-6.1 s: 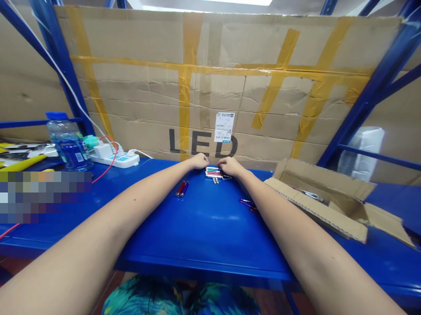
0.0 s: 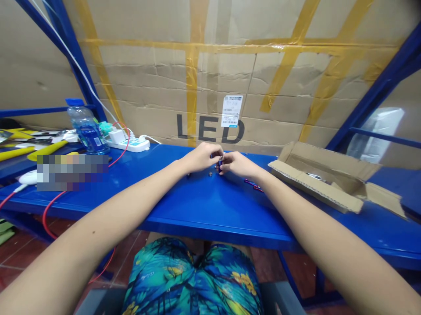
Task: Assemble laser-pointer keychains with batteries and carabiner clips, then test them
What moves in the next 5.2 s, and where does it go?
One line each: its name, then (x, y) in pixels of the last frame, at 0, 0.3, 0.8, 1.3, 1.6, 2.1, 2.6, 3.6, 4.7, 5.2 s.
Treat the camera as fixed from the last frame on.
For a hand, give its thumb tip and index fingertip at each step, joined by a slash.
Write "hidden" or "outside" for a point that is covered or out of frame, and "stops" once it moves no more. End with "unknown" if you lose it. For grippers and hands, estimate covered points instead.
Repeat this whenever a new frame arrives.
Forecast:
purple laser pointer: (220, 164) (221, 163) (222, 167) (224, 167) (223, 169) (224, 165) (223, 165) (223, 164) (215, 147) (222, 151)
left hand: (220, 157)/(223, 158) (218, 159)/(224, 160) (214, 158)/(219, 160) (214, 167)/(216, 169) (211, 165)/(214, 165) (222, 165)/(226, 167) (217, 169)/(221, 172) (222, 162)/(225, 164) (215, 148)/(219, 147) (222, 153)/(223, 153)
right hand: (222, 169)/(220, 167) (222, 169)/(220, 166) (224, 173)/(220, 169) (227, 173)/(222, 170) (227, 172)/(223, 169) (227, 171)/(224, 168) (227, 172)/(224, 168) (224, 171)/(224, 165) (224, 155)/(223, 155) (222, 151)/(227, 151)

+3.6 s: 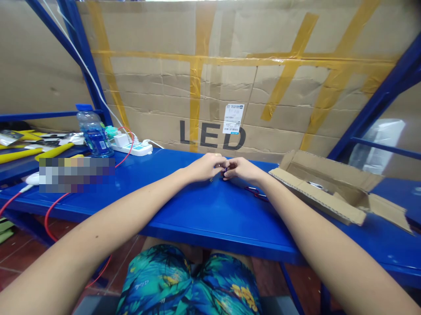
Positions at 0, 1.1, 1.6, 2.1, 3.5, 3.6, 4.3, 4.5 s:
purple laser pointer: (224, 171) (217, 153) (223, 158) stops
left hand: (224, 169)/(227, 170) (217, 154)/(221, 153) (224, 159)/(224, 159) (222, 158)/(225, 157) (223, 161)/(224, 162) (224, 161)/(224, 161) (223, 159)/(222, 164) (224, 161)/(223, 165)
right hand: (226, 177)/(225, 171) (225, 161)/(225, 162) (224, 157)/(228, 158) (221, 158)/(228, 162) (225, 161)/(230, 164) stops

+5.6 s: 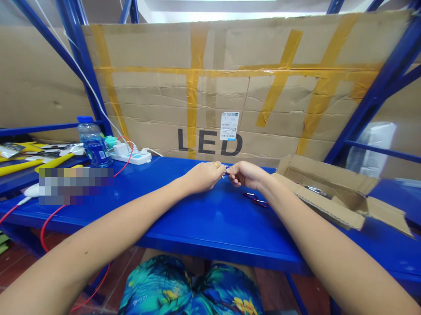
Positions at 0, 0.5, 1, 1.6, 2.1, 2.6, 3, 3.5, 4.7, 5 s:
purple laser pointer: (224, 170) (212, 162) (214, 164) (215, 166) (215, 167) (217, 169) (215, 164) (214, 163) (214, 166) (213, 166)
purple carabiner clip: (251, 196) (251, 196) (250, 193) (235, 187) (225, 183) (227, 174) (225, 170) (226, 167) hidden hidden
left hand: (222, 174)/(220, 174) (217, 163)/(217, 162) (218, 167)/(218, 167) (218, 169)/(219, 168) (219, 170)/(219, 170) (221, 175)/(218, 175) (219, 168)/(218, 170) (218, 165)/(219, 167) (219, 167)/(223, 165) (219, 168)/(223, 165)
right hand: (227, 175)/(229, 174) (238, 178)/(242, 179) (239, 192)/(249, 193) (228, 197)/(232, 196) (229, 196)/(223, 192) (221, 177)/(224, 180) (221, 167)/(224, 171) (223, 164)/(227, 167) (225, 164)/(222, 168) (227, 167)/(223, 169)

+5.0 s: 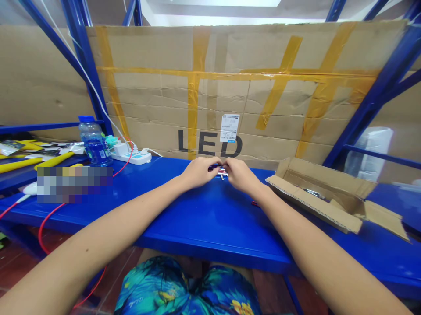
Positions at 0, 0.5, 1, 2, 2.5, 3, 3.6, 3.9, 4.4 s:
purple carabiner clip: hidden (228, 162) (226, 170) (230, 177) stops
left hand: (218, 169)/(222, 167) (216, 164)/(218, 162) (215, 161)/(218, 161) (199, 139)/(213, 152) stops
right hand: (227, 168)/(223, 170) (234, 160)/(227, 162) (225, 165)/(222, 166) (223, 169)/(224, 174) (223, 169)/(225, 175) (224, 169)/(225, 174) (223, 170)/(222, 177) (221, 171)/(216, 174) (221, 169)/(218, 173)

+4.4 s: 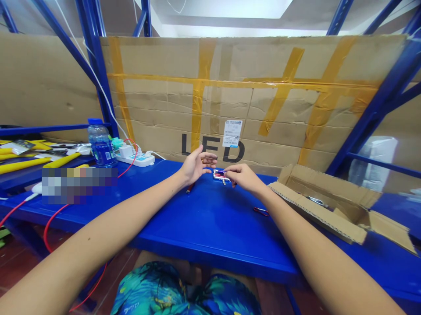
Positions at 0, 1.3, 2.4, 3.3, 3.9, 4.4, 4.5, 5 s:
left hand: (203, 144)/(216, 157) (204, 144)/(216, 158) (220, 175)/(220, 174) (215, 166)/(216, 167) (216, 168)/(216, 168) (221, 156)/(220, 161) (216, 154)/(217, 160) (214, 153)/(217, 159)
right hand: (223, 174)/(220, 178) (225, 173)/(225, 179) (226, 177)/(225, 175) (227, 168)/(223, 167) (230, 172)/(223, 170) (231, 169)/(227, 169) (230, 168)/(227, 170) (226, 168)/(225, 170)

